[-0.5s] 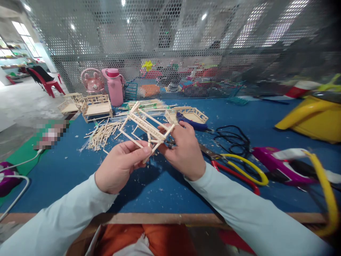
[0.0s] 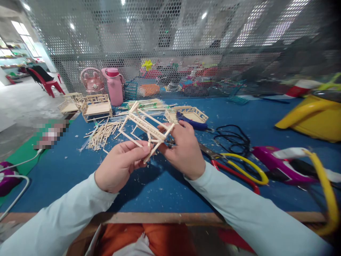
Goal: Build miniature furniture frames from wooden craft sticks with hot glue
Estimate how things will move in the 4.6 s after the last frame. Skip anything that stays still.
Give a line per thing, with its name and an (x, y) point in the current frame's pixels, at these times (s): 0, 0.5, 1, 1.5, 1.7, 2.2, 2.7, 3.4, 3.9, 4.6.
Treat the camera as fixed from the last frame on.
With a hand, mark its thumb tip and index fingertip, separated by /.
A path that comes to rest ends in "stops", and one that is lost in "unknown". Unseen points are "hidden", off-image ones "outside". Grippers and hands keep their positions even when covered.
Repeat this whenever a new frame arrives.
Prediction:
miniature wooden stick furniture frame: (147, 129) (146, 130) (146, 130) (146, 130) (146, 129) (146, 128) (146, 130) (145, 129) (135, 127) (138, 126)
blue hot glue gun: (191, 122) (191, 122) (191, 122) (191, 122) (191, 122) (191, 122) (191, 122) (183, 122) (225, 107) (210, 139)
left hand: (154, 147)/(151, 149) (154, 148)/(152, 151) (154, 147)/(152, 150) (155, 149)/(152, 151) (155, 147)/(151, 149) (155, 146)/(152, 150) (157, 148)/(153, 151) (157, 148)/(152, 151) (148, 141)/(145, 146) (152, 142)/(148, 148)
right hand: (156, 138)/(157, 130) (156, 139)/(155, 130) (156, 139)/(155, 129) (156, 138)/(156, 130) (156, 138)/(156, 130) (156, 138)/(156, 129) (164, 144)/(157, 122) (187, 129)/(185, 125) (214, 113)/(204, 123) (197, 148)/(188, 133)

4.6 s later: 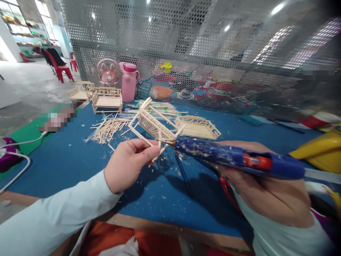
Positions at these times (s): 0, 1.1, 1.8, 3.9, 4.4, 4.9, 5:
miniature wooden stick furniture frame: (155, 128) (153, 126) (156, 124) (161, 123) stops
blue hot glue gun: (240, 158) (258, 125) (254, 111) hidden (251, 122) (248, 119) (247, 119)
left hand: (168, 147)/(161, 153) (166, 139)/(159, 147) (159, 134)/(165, 136) (167, 124)/(172, 132) (172, 126)/(174, 133) (167, 128)/(174, 133) (167, 128)/(174, 133)
right hand: (218, 165)/(212, 146) (241, 127)/(229, 140) (246, 116)/(250, 145) unknown

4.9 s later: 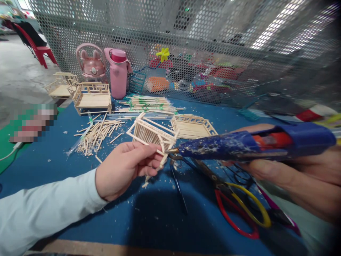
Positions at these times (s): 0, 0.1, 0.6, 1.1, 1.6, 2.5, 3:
miniature wooden stick furniture frame: (152, 137) (152, 137) (152, 137) (152, 137) (150, 143) (170, 152) (146, 144)
blue hot glue gun: (256, 145) (255, 145) (255, 145) (205, 133) (191, 129) (195, 132) (195, 132)
left hand: (157, 146)/(165, 154) (157, 146)/(165, 154) (157, 146)/(165, 155) (155, 145)/(162, 152) (139, 160)/(137, 147) (148, 155)/(146, 159) (139, 129)/(145, 134)

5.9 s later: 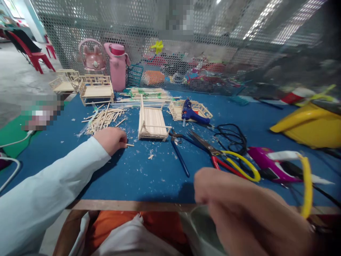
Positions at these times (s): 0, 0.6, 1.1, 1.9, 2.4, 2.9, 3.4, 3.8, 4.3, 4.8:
short wooden stick: (129, 145) (146, 152) (152, 151) (154, 153) (153, 147) (153, 143) (157, 147) (156, 151) (155, 141) (150, 129)
left hand: (125, 143)/(123, 144) (138, 150)/(140, 154) (153, 153)/(150, 156) (153, 151)/(151, 153) (153, 147)/(152, 153) (152, 141)/(150, 151) (157, 148)/(153, 158) (155, 148)/(151, 158) (155, 140)/(149, 151) (141, 137)/(139, 131)

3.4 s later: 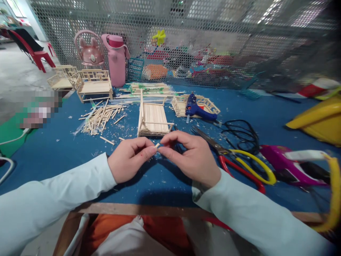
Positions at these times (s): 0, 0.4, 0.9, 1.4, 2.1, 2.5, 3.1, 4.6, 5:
short wooden stick: (157, 146) (156, 150) (155, 140) (150, 127) (189, 112) (174, 114) hidden (150, 125) (150, 124)
left hand: (157, 148)/(152, 158) (155, 147)/(151, 159) (154, 138)/(148, 150) (140, 135)/(138, 129) (140, 137)/(137, 126) (138, 134)/(136, 131) (138, 138)/(134, 140) stops
right hand: (159, 148)/(159, 148) (159, 150)/(160, 152) (152, 141)/(152, 142) (153, 124)/(154, 128) (187, 109)/(193, 117) (173, 114)/(173, 117) (162, 119)/(158, 120) (157, 121)/(156, 121) (153, 122)/(161, 111)

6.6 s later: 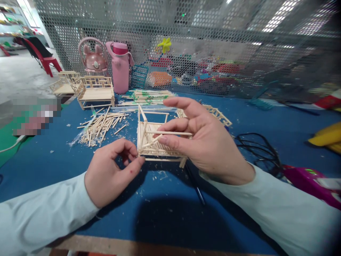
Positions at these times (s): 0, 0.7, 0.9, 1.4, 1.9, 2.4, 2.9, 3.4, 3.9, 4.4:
miniature wooden stick furniture frame: (160, 139) (161, 138) (160, 139) (160, 139) (167, 145) (168, 148) (168, 147) (167, 144) (166, 143) (164, 141)
short wooden stick: (153, 142) (153, 142) (153, 142) (153, 143) (155, 145) (157, 148) (157, 147) (171, 138) hidden hidden
left hand: (140, 157)/(135, 159) (141, 156)/(135, 158) (141, 156)/(135, 158) (142, 158)/(136, 159) (142, 160)/(141, 147) (142, 162)/(141, 149) (142, 162)/(142, 148) (139, 152)/(135, 148) (139, 149)/(131, 139) (137, 147)/(136, 135)
right hand: (159, 137)/(160, 102) (158, 138)/(161, 99) (157, 138)/(161, 99) (158, 138)/(162, 94) (162, 139)/(165, 91) (166, 145)/(164, 90) (165, 143)/(164, 90) (171, 138)/(161, 107) (166, 135)/(165, 143) (179, 123)/(172, 118)

